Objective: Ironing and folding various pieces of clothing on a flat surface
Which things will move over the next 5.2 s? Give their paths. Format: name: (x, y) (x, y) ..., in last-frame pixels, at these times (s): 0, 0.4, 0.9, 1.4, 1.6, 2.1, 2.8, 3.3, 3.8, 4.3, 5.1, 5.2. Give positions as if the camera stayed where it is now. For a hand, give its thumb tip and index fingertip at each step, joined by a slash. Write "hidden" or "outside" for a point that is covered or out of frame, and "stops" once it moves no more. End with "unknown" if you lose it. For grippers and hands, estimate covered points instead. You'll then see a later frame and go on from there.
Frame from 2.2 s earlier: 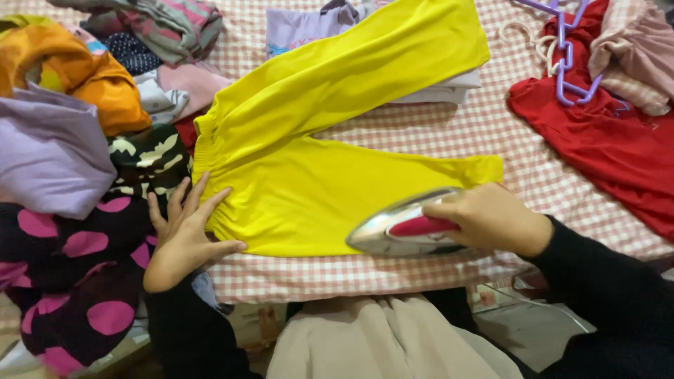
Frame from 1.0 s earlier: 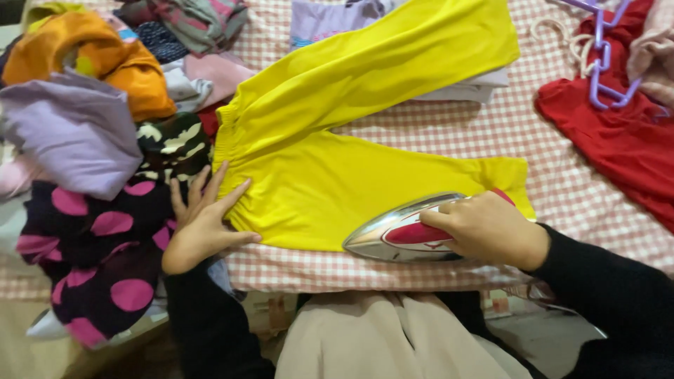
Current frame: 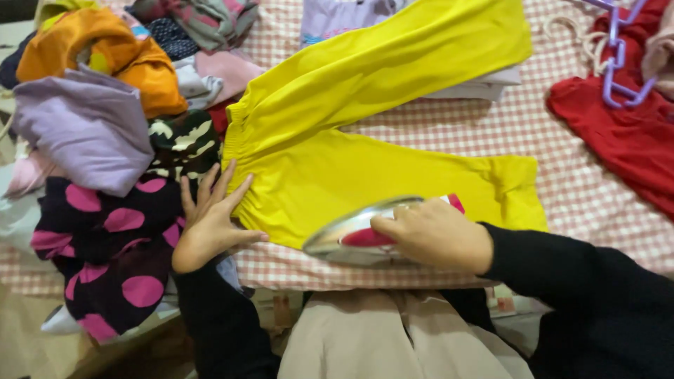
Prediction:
red and white clothes iron: (377, 232) (532, 176) (652, 113) (627, 139) (634, 149) (609, 153) (580, 160) stops
yellow pants: (341, 141) (341, 141) (341, 141) (341, 141) (341, 141) (341, 141) (326, 138) (331, 148) (353, 169) (336, 147) (383, 207) (390, 207)
left hand: (265, 242)/(251, 178) (264, 239)/(250, 175) (263, 238)/(251, 178) (264, 237)/(252, 176) (266, 238)/(254, 177) (258, 213)/(249, 172) (238, 167)/(229, 134) (237, 169)/(238, 131) (254, 199)/(257, 160) (227, 193)/(212, 155) (249, 235)/(257, 184) (298, 245)/(298, 173)
right hand: (397, 233)/(388, 220) (554, 186)/(552, 162) (635, 139)/outside (582, 174)/(622, 154) (594, 180)/(620, 163) (593, 190)/(653, 177) (469, 175)/(460, 150) (495, 204)/(490, 191) (499, 253)/(514, 244) (347, 161)/(338, 161) (395, 189)/(399, 181) (385, 196)/(385, 188)

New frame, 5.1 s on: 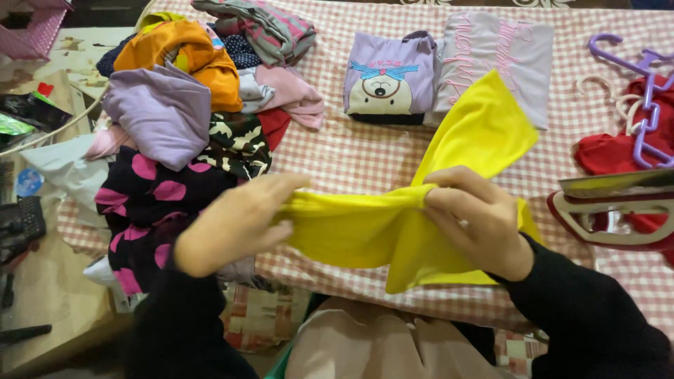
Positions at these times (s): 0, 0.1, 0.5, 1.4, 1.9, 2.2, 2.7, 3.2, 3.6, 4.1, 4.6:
yellow pants: (413, 221) (419, 220) (409, 232) (370, 223) (361, 233) (383, 268) (440, 154) (421, 209) (417, 217) (425, 237) (425, 235)
left hand: (289, 227)/(304, 183) (330, 241)/(342, 176) (365, 234)/(384, 232) (260, 223)/(285, 208) (212, 239)/(232, 214) (196, 270)/(215, 253) (291, 209)/(297, 187) (292, 199)/(317, 175) (276, 193)/(296, 173) (325, 179)/(326, 163) (338, 223)/(344, 210)
right hand: (426, 204)/(430, 196) (415, 210)/(417, 201) (414, 236)/(419, 216) (482, 244)/(503, 231) (522, 274)/(517, 258) (572, 291)/(587, 271) (577, 236)/(568, 217) (529, 273)/(506, 255) (552, 307)/(526, 275) (475, 330)/(474, 309) (404, 289)/(402, 274)

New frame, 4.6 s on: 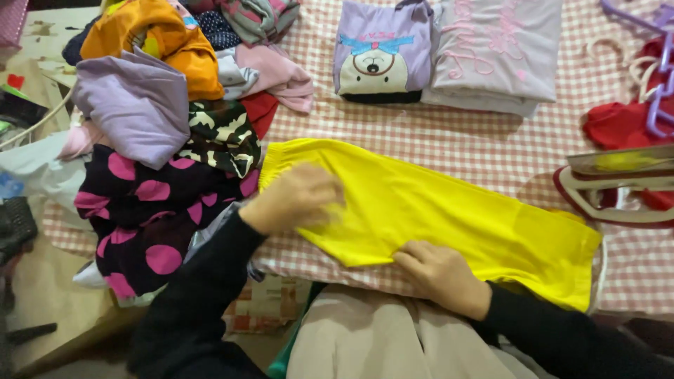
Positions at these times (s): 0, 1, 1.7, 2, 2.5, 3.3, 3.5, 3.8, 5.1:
yellow pants: (421, 216) (416, 205) (415, 211) (415, 207) (364, 191) (364, 199) (370, 201) (372, 199) (358, 192)
left hand: (330, 208)/(337, 195) (340, 210)/(326, 199) (351, 241)/(368, 217) (357, 262)/(369, 215) (355, 261)/(362, 224) (354, 222)/(351, 189) (366, 202)/(361, 182) (367, 201)/(362, 191) (386, 261)/(405, 209)
right hand: (400, 273)/(398, 258) (509, 280)/(486, 251) (555, 289)/(532, 249) (552, 262)/(537, 243) (387, 244)/(353, 226) (421, 178)/(416, 149) (422, 184)/(423, 159) (437, 181)/(440, 178) (456, 215)/(425, 192)

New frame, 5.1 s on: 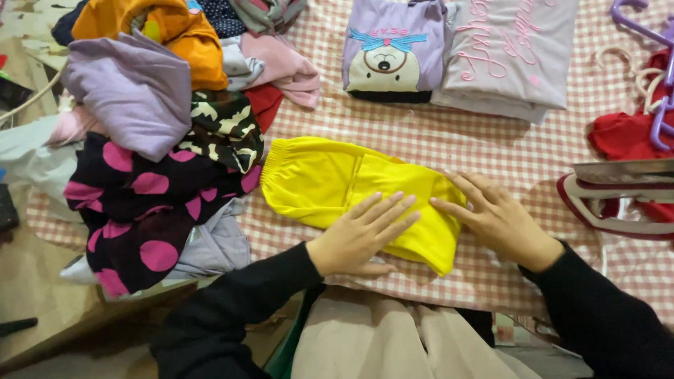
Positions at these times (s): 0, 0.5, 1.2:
yellow pants: (369, 195) (338, 186) (284, 179)
left hand: (395, 266)/(418, 214) (414, 268)/(359, 186) (263, 209)/(239, 187)
right hand: (467, 222)/(437, 197) (390, 160)/(377, 144) (314, 171)/(314, 134)

